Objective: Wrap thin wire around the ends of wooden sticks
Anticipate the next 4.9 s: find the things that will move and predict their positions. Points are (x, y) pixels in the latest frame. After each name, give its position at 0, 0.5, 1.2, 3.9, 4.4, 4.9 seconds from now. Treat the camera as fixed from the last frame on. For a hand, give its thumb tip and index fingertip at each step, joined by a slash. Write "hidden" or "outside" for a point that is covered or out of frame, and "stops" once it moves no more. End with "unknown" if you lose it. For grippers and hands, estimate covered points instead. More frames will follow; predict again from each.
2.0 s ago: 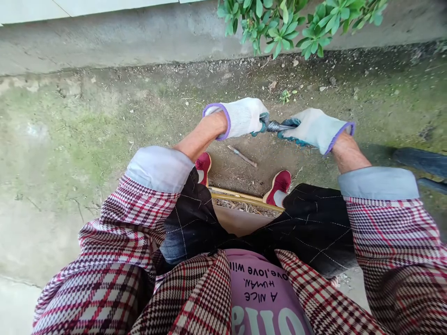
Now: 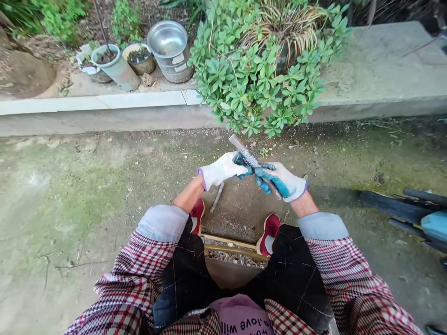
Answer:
wire-wrapped wooden stick: (255, 165) (248, 160) (273, 147) (238, 186) (258, 152) (241, 182)
thin metal wire: (249, 162) (246, 161) (258, 151) (238, 178) (249, 159) (241, 176)
short bent wooden stick: (217, 196) hidden hidden (201, 184) stops
left hand: (251, 173)/(251, 169) (259, 159)/(248, 163) (243, 155)/(249, 160) (236, 170)/(237, 172) (242, 167)/(242, 169) (240, 169)/(242, 169)
right hand: (256, 171)/(257, 175) (251, 172)/(250, 168) (268, 150)/(269, 153) (243, 174)/(244, 178) (258, 158)/(260, 162) (247, 190)/(251, 191)

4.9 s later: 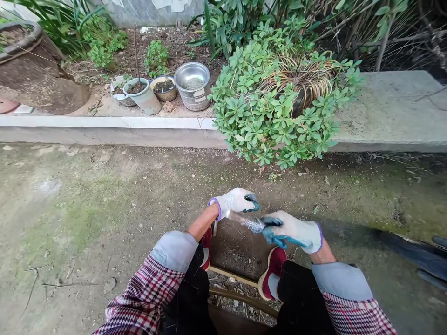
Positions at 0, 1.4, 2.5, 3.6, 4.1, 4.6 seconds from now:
wire-wrapped wooden stick: (256, 226) (262, 209) (285, 191) (259, 216) (282, 198) (294, 198)
thin metal wire: (256, 218) (258, 207) (269, 193) (253, 195) (266, 186) (275, 195)
left hand: (254, 209)/(256, 208) (251, 209)/(250, 210) (255, 201)/(258, 200) (249, 179)/(250, 178) (249, 185)/(252, 182) (259, 200)/(262, 198)
right hand: (264, 238)/(267, 238) (267, 216)/(269, 217) (282, 191)/(278, 194) (260, 224)/(265, 226) (279, 205)/(283, 208) (290, 200)/(287, 202)

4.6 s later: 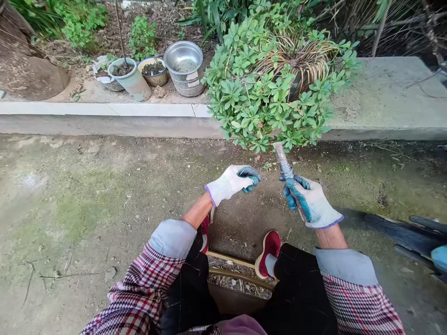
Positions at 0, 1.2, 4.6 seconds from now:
wire-wrapped wooden stick: (289, 179) (282, 181) (273, 181)
thin metal wire: (272, 176) (269, 178) (262, 182)
left hand: (256, 182)/(259, 180) (253, 183)/(258, 181) (248, 188)/(252, 188)
right hand: (285, 180)/(283, 183) (279, 184)/(277, 186) (268, 184)/(274, 187)

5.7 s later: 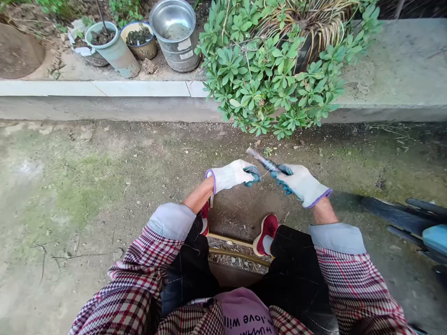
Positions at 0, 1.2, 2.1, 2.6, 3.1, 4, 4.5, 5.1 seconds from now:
wire-wrapped wooden stick: (272, 167) (278, 159) (268, 170) (272, 168) (262, 179) (270, 162) (259, 192) (267, 166)
thin metal wire: (265, 171) (266, 166) (262, 171) (262, 169) (257, 177) (262, 167) (254, 184) (261, 170)
left hand: (254, 181)/(259, 182) (254, 177)/(258, 177) (250, 178)/(254, 180) (248, 175)/(252, 176) (247, 179)/(248, 182) (252, 174)/(257, 174) (247, 175)/(252, 176) (249, 177)/(257, 178)
right hand: (270, 175)/(275, 178) (274, 164)/(274, 166) (270, 178)/(273, 180) (271, 178)/(270, 178) unknown

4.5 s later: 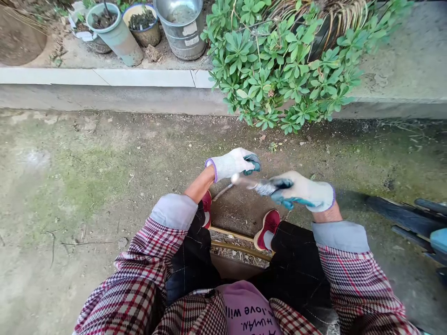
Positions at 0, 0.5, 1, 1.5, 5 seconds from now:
wire-wrapped wooden stick: (265, 187) (274, 161) (263, 181) (270, 166) (263, 170)
thin metal wire: (261, 179) (268, 165) (259, 175) (264, 166) (258, 169)
right hand: (270, 198)/(272, 197) (273, 168)/(278, 171) (266, 193)/(269, 192) (272, 173)/(276, 175) (266, 177)/(269, 178)

